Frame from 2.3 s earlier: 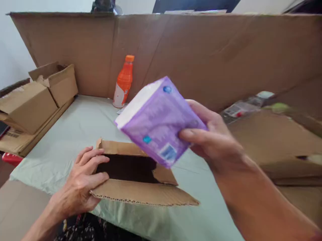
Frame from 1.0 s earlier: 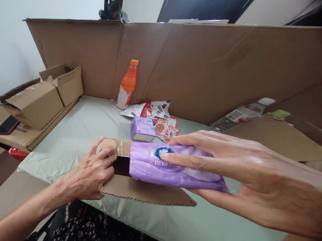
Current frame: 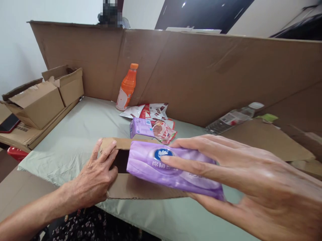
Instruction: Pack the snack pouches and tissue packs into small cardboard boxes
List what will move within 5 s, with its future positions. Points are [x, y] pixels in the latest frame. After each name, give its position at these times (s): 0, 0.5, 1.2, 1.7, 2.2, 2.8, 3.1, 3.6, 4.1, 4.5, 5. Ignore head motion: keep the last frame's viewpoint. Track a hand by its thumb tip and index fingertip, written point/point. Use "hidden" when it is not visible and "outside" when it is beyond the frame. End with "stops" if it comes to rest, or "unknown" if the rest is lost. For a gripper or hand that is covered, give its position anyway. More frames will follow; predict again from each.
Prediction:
purple tissue pack: [172, 169] [140, 160] [121, 156] [114, 157] [114, 156] [117, 153] stops
purple tissue pack: [142, 129] [142, 129] [142, 129] [142, 129] [142, 129] [142, 129] [140, 128] [140, 127] [156, 141] [158, 143] [216, 161]
small taped cardboard box: [141, 182] [140, 178] [137, 172] [135, 171] [135, 171] [137, 163] [138, 164] [137, 163] [135, 160] [135, 161] [136, 163]
left hand: [107, 181]/[116, 171] [107, 181]/[112, 175] [98, 174]/[104, 173] [97, 175]/[102, 173] [95, 174]/[106, 169] [95, 173]/[112, 161] [93, 172]/[111, 161] [94, 171]/[111, 162] [94, 169]/[108, 161] [95, 170]/[110, 161] [99, 170]/[111, 163]
right hand: [189, 176]/[165, 166] [154, 168]/[136, 161] [127, 164]/[117, 143] [118, 161]/[105, 148] [114, 162]/[106, 147] [182, 120]/[175, 121] [138, 130]/[146, 122] [133, 130]/[141, 125] [155, 150]/[154, 139] [152, 154]/[155, 141] [233, 157]/[198, 147]

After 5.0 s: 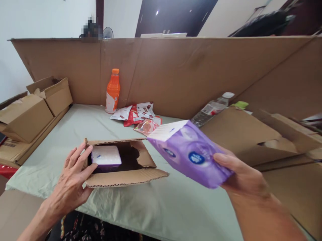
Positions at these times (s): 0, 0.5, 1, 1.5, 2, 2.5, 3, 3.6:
purple tissue pack: [190, 153] [151, 156] [141, 161] [167, 157] [162, 158] [160, 159] [151, 160] [139, 157]
right hand: [204, 147]/[178, 141] [158, 145]/[141, 140] [139, 149]/[136, 145] [165, 149]/[161, 138] [161, 149]/[155, 138] [160, 152]/[154, 138] [150, 150]/[143, 143] [134, 144]/[138, 148]

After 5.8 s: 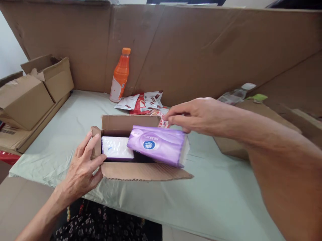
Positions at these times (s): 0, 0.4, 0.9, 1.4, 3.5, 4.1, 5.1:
purple tissue pack: [117, 148] [117, 148] [117, 148] [125, 143] hidden [129, 148] [130, 143]
purple tissue pack: [158, 146] [158, 146] [152, 141] hidden [210, 141] [162, 145] [150, 146]
small taped cardboard box: [138, 154] [137, 154] [139, 154] [143, 148] stops
left hand: [98, 163]/[106, 159] [96, 165]/[107, 159] [99, 163]/[108, 156] [111, 150]/[121, 153] [141, 148]/[157, 142] [120, 149]/[126, 142] [118, 150]/[122, 142]
right hand: [164, 121]/[165, 130] [162, 158]/[165, 120] [156, 143]/[144, 135] unknown

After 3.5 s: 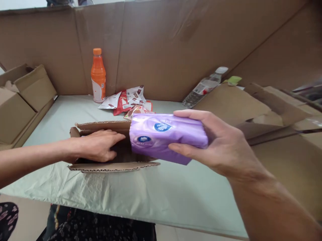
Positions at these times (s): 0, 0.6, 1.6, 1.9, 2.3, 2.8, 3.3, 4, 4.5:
purple tissue pack: hidden [105, 151] [90, 150] [90, 150] [90, 150] [90, 150] [90, 150] hidden hidden
purple tissue pack: [167, 137] [127, 147] [120, 148] [120, 148] [120, 148] [120, 148] [120, 148] hidden hidden
small taped cardboard box: [113, 149] [113, 149] [113, 149] [114, 153] [112, 153] [110, 150] [110, 151] [105, 147] [119, 152]
left hand: [114, 151]/[131, 142] [97, 154]/[104, 146] [82, 158]/[89, 149] [76, 157]/[83, 152] [72, 161]/[83, 152] [81, 179]/[86, 157] [83, 154]/[76, 133] [79, 153]/[84, 143] [88, 155]/[96, 146]
right hand: [167, 141]/[173, 117] [136, 146]/[124, 139] [155, 140]/[150, 141] [142, 143]/[138, 147] [134, 144]/[129, 146] [126, 138]/[118, 131] [142, 144]/[144, 118] [125, 162]/[118, 133] [137, 172]/[126, 142]

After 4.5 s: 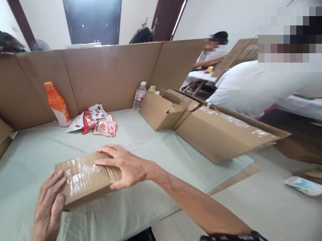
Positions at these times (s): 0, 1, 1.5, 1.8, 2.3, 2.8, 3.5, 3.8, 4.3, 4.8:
small taped cardboard box: [88, 178] [191, 142] [183, 138] stops
small cardboard box with torn flaps: outside outside outside outside outside outside [58, 210] [64, 206] [68, 195] [69, 204]
left hand: [60, 193]/[67, 180] [114, 182]/[117, 174] [115, 198]/[120, 190] [130, 238]/[131, 217] outside outside outside outside/[44, 240] outside [31, 216]/[34, 213]
right hand: [112, 189]/[95, 164] [204, 146]/[217, 135] [170, 159]/[168, 152] [102, 177]/[96, 173] [80, 188]/[75, 181] [80, 187]/[75, 181] [95, 162]/[94, 166] [102, 166]/[99, 168] stops

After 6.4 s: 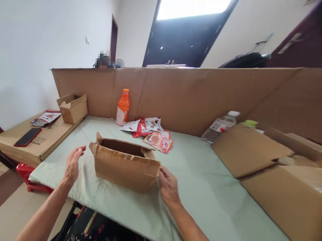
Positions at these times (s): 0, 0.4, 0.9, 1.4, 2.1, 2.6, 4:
small cardboard box with torn flaps: [126, 164] [125, 157] [129, 166] [129, 166] [133, 158] [132, 158] [129, 167]
red snack pouch: [141, 129] [141, 129] [141, 129] [141, 129] [141, 129] [149, 132] hidden
left hand: [82, 148]/[86, 148] [96, 139]/[99, 139] [108, 155]/[108, 149] [109, 161]/[105, 154] [111, 167]/[117, 149] [111, 163]/[116, 150] [111, 166]/[107, 133]
right hand: [154, 165]/[149, 164] [159, 176]/[150, 168] [140, 166]/[135, 170] [160, 168]/[157, 165] [155, 129]/[155, 132] [154, 132]/[156, 135] unknown

